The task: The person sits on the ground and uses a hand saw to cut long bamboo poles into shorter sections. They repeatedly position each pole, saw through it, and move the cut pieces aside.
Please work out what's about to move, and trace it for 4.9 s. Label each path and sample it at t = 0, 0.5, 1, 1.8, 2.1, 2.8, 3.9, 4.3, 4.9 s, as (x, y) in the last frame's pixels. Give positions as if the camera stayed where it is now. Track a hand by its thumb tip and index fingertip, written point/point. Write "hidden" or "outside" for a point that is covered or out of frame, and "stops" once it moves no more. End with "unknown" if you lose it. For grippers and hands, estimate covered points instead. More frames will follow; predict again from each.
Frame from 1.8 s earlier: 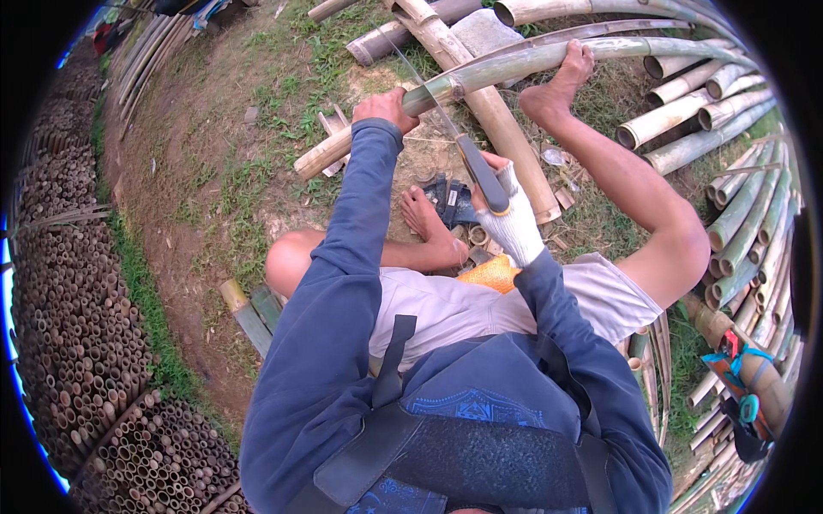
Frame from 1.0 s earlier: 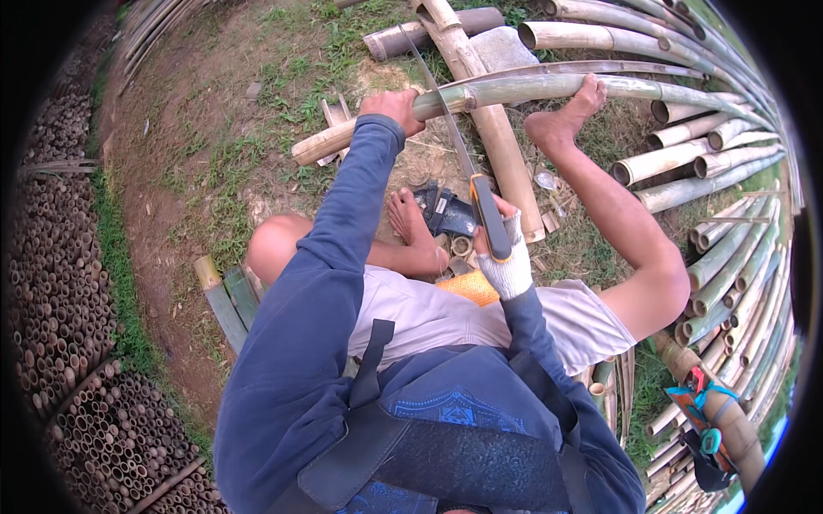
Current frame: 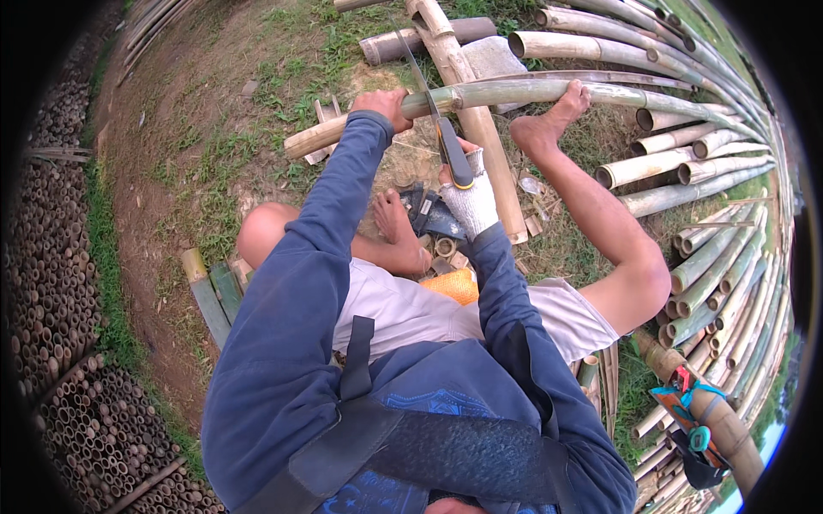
hand saw with yellow and black handle: (437, 118) (443, 132) (453, 174) (450, 183) (444, 185) (441, 207) (435, 203) stops
long green bamboo pole: (559, 90) (559, 89) (562, 88) (591, 91) (597, 96) (597, 96) (597, 91) (596, 91) (580, 93)
short tan bamboo piece: (327, 134) (327, 137) (327, 136) (327, 139) (369, 109) (422, 182) (699, 385) (558, 402) (537, 408)
left hand: (409, 122)/(403, 99) (410, 122)/(403, 102) (407, 124)/(403, 101) (406, 122)/(398, 98) (401, 120)/(385, 91) (451, 143)/(424, 127) (413, 78)/(406, 77) (408, 75)/(406, 73) (446, 112)/(443, 75)
right hand: (445, 176)/(455, 148) (449, 191)/(461, 159) (460, 229)/(472, 198) (451, 247)/(467, 212) (450, 256)/(462, 224) (469, 260)/(473, 238) (721, 401)/(719, 352) (572, 401)/(562, 397) (527, 400)/(513, 408)

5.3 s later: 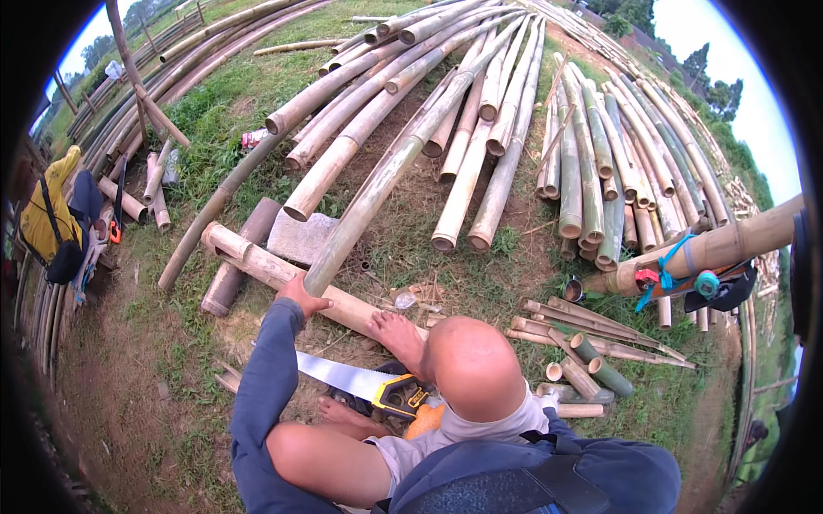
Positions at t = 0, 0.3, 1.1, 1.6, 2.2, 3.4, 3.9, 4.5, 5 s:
long green bamboo pole: (401, 157) (396, 157) (362, 211) (379, 191) (344, 195) (333, 266) (250, 351) (260, 337) (257, 336)
left hand: (332, 303)/(309, 274) (309, 313)/(290, 279) (263, 424)/(213, 360) (309, 342)/(287, 308) (205, 502)/(167, 465) (267, 406)/(249, 375) (214, 464)/(186, 468) (216, 449)/(208, 465) (200, 433)/(205, 430)
right hand: (528, 396)/(545, 387) (514, 385)/(528, 374) (482, 318)/(491, 303) (425, 139)/(400, 146) (224, 359)/(222, 378) (349, 197)/(347, 204) (274, 288)/(274, 299) (346, 305)/(344, 294) (377, 328)/(370, 315)

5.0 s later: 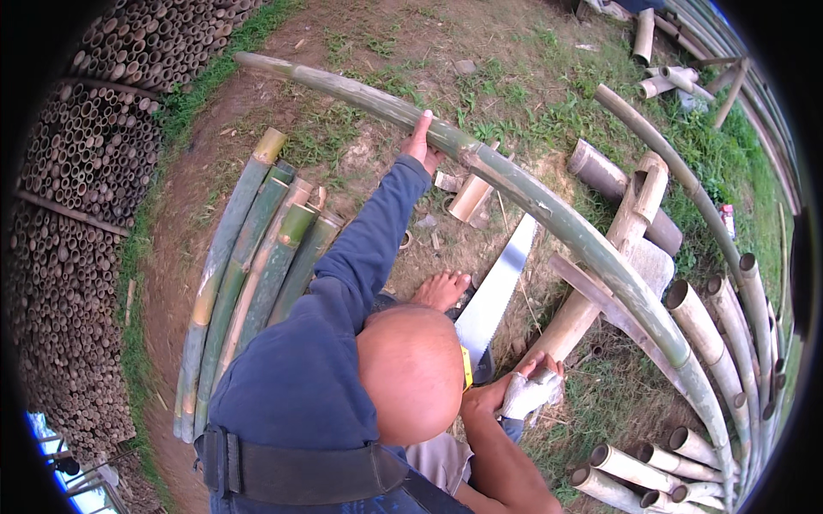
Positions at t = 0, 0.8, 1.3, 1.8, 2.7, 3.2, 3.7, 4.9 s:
long green bamboo pole: (547, 208) (555, 215) (548, 222) (546, 227) (544, 219) (535, 231) (573, 255) (630, 318)
left hand: (426, 112)/(429, 117) (365, 86)/(385, 91) (363, 84)/(372, 102) (342, 108)/(378, 108) (340, 86)/(370, 95) (341, 111)/(376, 112) (374, 112)/(381, 121) (538, 279)/(548, 248)

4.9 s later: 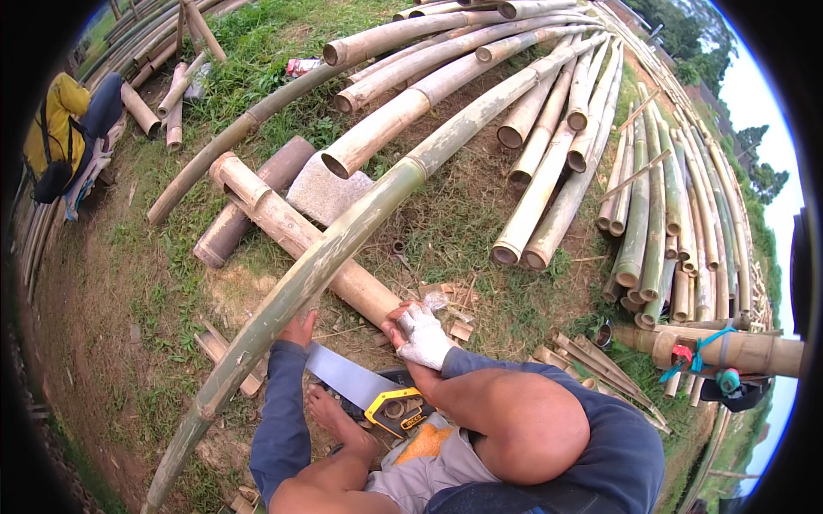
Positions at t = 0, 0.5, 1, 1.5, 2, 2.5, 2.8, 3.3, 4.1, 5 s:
long green bamboo pole: (350, 231) (315, 256) stops
pale split bamboo measuring strip: hidden (400, 271) (424, 308) (360, 351) (188, 415) (57, 396) outside (180, 499) (182, 439) (185, 428)
left hand: (317, 317)/(290, 300) (253, 480)/(231, 472) outside outside/(205, 513) (226, 433)/(211, 429) (118, 470)/(127, 433) (161, 469)/(167, 469) (157, 472)/(160, 466) (187, 429)/(164, 436) (209, 397)/(184, 388)
right hand: (396, 329)/(393, 315) (447, 198)/(424, 206) (384, 345)/(360, 333) (346, 436)/(316, 421) (185, 466)/(101, 311) (295, 372)/(259, 336) (304, 394)/(254, 386) (259, 403)/(212, 413) (252, 350)/(226, 328) (282, 292)/(275, 262)

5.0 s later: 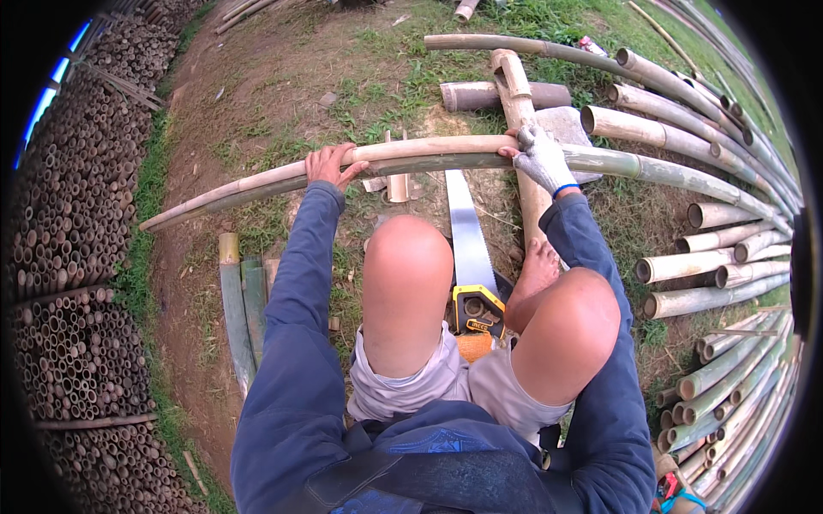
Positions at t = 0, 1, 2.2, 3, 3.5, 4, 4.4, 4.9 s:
hand saw with yellow and black handle: (471, 257) (471, 257) (470, 256) (481, 247) (543, 354) (550, 179) (534, 209) (527, 196)
left hand: (368, 166)/(352, 146) (443, 178)/(440, 136) (435, 174)/(435, 133) (439, 165)/(435, 128) (441, 164)/(437, 124) (436, 166)/(435, 122) stops
right hand: (501, 150)/(509, 132) (537, 158)/(541, 135) (452, 326)/(463, 300) (464, 329)/(486, 296) (571, 457)/(586, 436) (545, 237)/(557, 233) (523, 278)/(544, 262) (516, 254)/(540, 240)

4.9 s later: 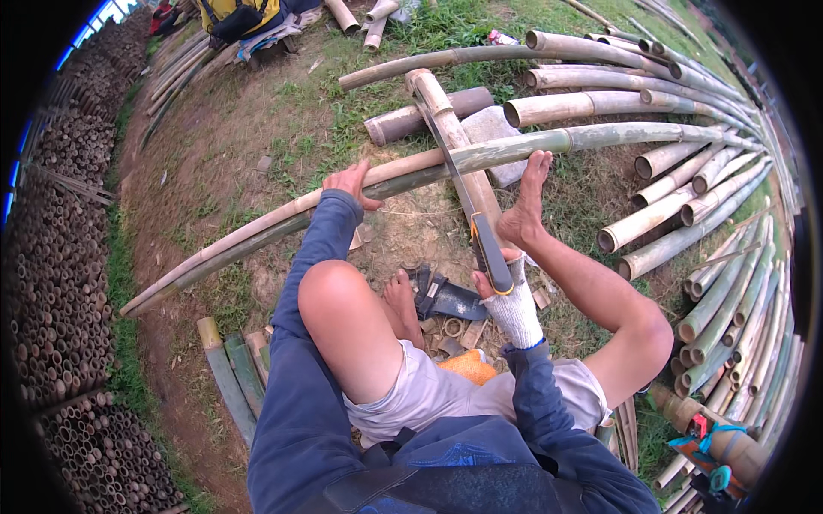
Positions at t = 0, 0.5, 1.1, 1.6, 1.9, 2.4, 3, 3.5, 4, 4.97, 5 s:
hand saw with yellow and black handle: (468, 212) (508, 224) (478, 221) (473, 229) (466, 221) (483, 250) (491, 282) (472, 227) (460, 179) (463, 198) (457, 184)
long green bamboo pole: (469, 157) (453, 162) (457, 162) (448, 154) (450, 153) (457, 153) (460, 159) (467, 162) (462, 169) (487, 166) (490, 165)
pale split bamboo measuring strip: (289, 209) hidden hidden (182, 281) stops
left hand: (378, 208)/(365, 168) (411, 205)/(417, 151) (427, 186)/(418, 162) (432, 182)/(417, 154) (433, 182)/(419, 155) (431, 185)/(419, 155) (426, 188)/(421, 160) (427, 188)/(421, 155) (429, 189)/(423, 157) (426, 197)/(419, 166) (425, 197)/(419, 165)
right hand: (472, 271)/(491, 251) (510, 303)/(527, 290) (485, 283)/(496, 264) (480, 290)/(494, 269) (472, 285)/(487, 266) (489, 324)/(502, 303) (494, 346)/(505, 322) (481, 292)/(490, 269) (474, 245)/(484, 222) (485, 290)/(495, 264) (476, 260)/(486, 233)

